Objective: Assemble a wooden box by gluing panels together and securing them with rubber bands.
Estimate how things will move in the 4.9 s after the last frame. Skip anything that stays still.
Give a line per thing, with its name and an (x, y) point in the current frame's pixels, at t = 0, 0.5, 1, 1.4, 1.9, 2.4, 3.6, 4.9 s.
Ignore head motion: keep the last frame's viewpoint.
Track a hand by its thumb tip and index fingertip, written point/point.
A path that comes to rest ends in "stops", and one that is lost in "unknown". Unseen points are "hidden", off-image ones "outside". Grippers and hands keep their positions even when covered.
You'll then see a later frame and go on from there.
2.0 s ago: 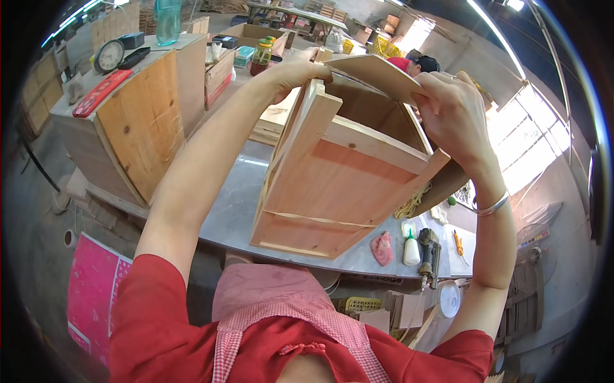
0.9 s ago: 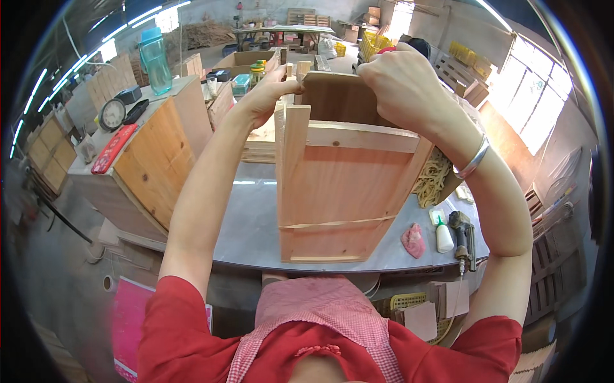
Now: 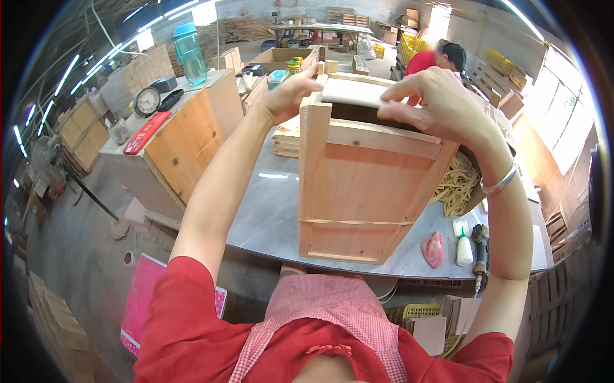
wooden box: (366, 170) (370, 173) (373, 176) (371, 174) (373, 173) (377, 160) (367, 183) (377, 171)
thin square plywood panel: (360, 93) (361, 100) (366, 103) (370, 103) (375, 108) (386, 110) (376, 103) (382, 113)
tan rubber band: (357, 223) (362, 222) (364, 224) (364, 222) (367, 220) (368, 216) (367, 220) (363, 216)
left hand: (321, 82)/(329, 68) (327, 132)/(327, 105) (328, 134)/(329, 109) (331, 136)/(326, 111) (326, 135)/(328, 114) (319, 108)/(329, 92) (334, 86)/(329, 72) (299, 120)/(302, 105)
right hand: (388, 116)/(397, 108) (385, 121)/(394, 115) (388, 123)/(397, 118) (399, 143)/(396, 122) (405, 152)/(397, 134) (461, 127)/(454, 107) (405, 182)/(400, 180) (467, 118)/(461, 126)

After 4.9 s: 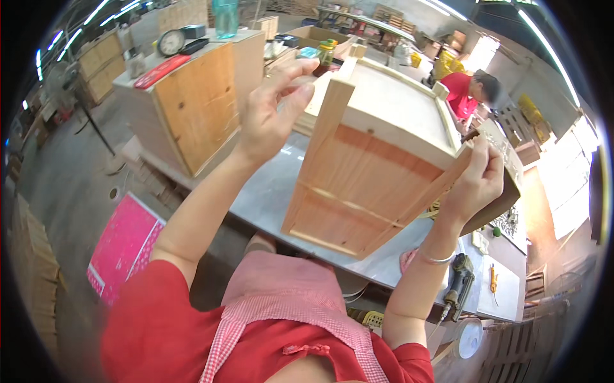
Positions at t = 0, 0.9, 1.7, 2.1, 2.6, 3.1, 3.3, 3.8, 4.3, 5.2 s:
wooden box: (374, 163) (381, 145) (352, 141) (357, 146) (350, 142) (351, 148) (341, 148) (345, 151) (336, 150) (333, 130)
thin square plywood panel: (395, 105) (394, 132) (357, 130) (362, 137) (356, 133) (355, 137) (347, 139) (349, 143) (342, 138) (334, 121)
left hand: (306, 87)/(314, 74) (354, 31)/(366, 42) (347, 45)/(356, 64) (354, 50)/(357, 71) (350, 44)/(356, 67) (346, 51)/(351, 72) (349, 52)/(352, 73) (339, 50)/(342, 73) (333, 45)/(336, 67) (330, 34)/(330, 56)
right hand: (482, 136)/(473, 142) (481, 172)/(479, 172) (436, 101)/(432, 113) (440, 106)/(435, 119) (442, 100)/(436, 112) (438, 103)/(430, 115) (439, 106)/(431, 119) (436, 106)/(428, 118) (427, 94)/(419, 105) (433, 83)/(426, 93)

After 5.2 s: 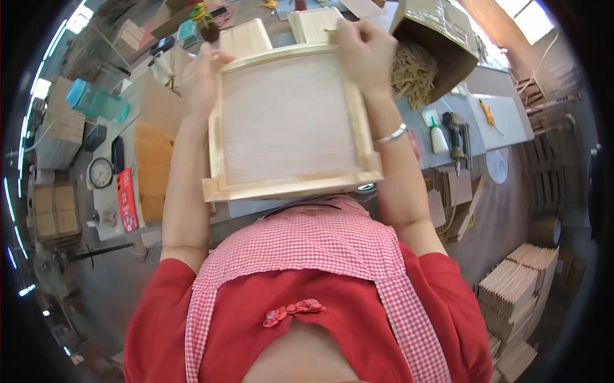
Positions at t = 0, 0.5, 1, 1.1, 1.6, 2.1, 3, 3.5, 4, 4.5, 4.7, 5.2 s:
wooden box: (290, 124) (296, 134) (295, 127) (297, 122) (279, 136) (279, 136) (279, 136) (279, 136) (290, 118) (288, 119) (290, 115) (304, 123)
thin square plywood panel: (286, 120) (296, 130) (293, 116) (294, 110) (273, 129) (273, 129) (273, 129) (273, 129) (288, 112) (286, 111) (288, 103) (305, 110)
tan rubber band: hidden hidden hidden hidden hidden (269, 83) (292, 160) (294, 172) (306, 174) (306, 164) (314, 158) (319, 165)
left hand: (216, 51)/(233, 64) (232, 61)/(248, 73) (223, 57)/(244, 71) (227, 54)/(247, 67) (312, 101)/(315, 24) (229, 99)/(227, 91) (237, 192)/(213, 183) (215, 176)/(211, 142) (230, 124)/(228, 101) (190, 70)/(213, 67) (191, 69)/(224, 73) (242, 114)/(245, 100)
right hand: (349, 31)/(346, 39) (389, 111)/(390, 102) (382, 111)/(382, 112) (381, 103)/(381, 105) (327, 91)/(328, 88) (335, 90)/(355, 81) (375, 171)/(404, 151) (383, 143)/(379, 111) (356, 95)/(355, 70) (362, 178)/(359, 190) (356, 160)/(341, 146) (366, 90)/(355, 79)

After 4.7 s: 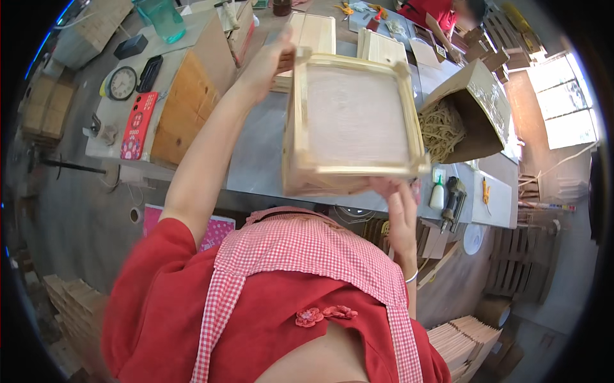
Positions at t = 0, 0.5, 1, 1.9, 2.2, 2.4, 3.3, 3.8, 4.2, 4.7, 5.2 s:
wooden box: (353, 124) (359, 137) (342, 129) (325, 123) (330, 129) (334, 154) (347, 116) (325, 134) (312, 144) (307, 133) (312, 123)
thin square plywood panel: (356, 113) (366, 126) (346, 104) (328, 106) (330, 129) (330, 163) hidden hidden hidden hidden hidden
tan rubber band: hidden hidden (336, 185) (326, 188) (328, 180) (329, 175) (334, 149) (282, 118) (288, 140) (316, 79) (327, 77)
tan rubber band: (357, 171) (356, 179) (334, 150) (320, 160) (319, 193) (341, 88) (318, 183) (287, 203) (272, 203) (272, 194) (272, 185)
left hand: (285, 33)/(306, 54) (319, 102)/(319, 90) (290, 78)/(293, 69) (278, 83)/(297, 89) (282, 97)/(313, 100) (283, 64)/(318, 76) (269, 122)/(288, 115) (283, 95)/(288, 96) (252, 109)/(264, 106) (294, 28)/(304, 36) (313, 23)/(311, 30)
right hand: (395, 189)/(383, 171) (425, 137)/(416, 122) (406, 111)/(403, 95) (377, 133)/(367, 129) (386, 155)/(372, 148) (419, 141)/(396, 129) (420, 168)/(408, 153) (301, 151)/(285, 130) (304, 147)/(285, 128) (311, 149)/(290, 129) (313, 153)/(294, 130)

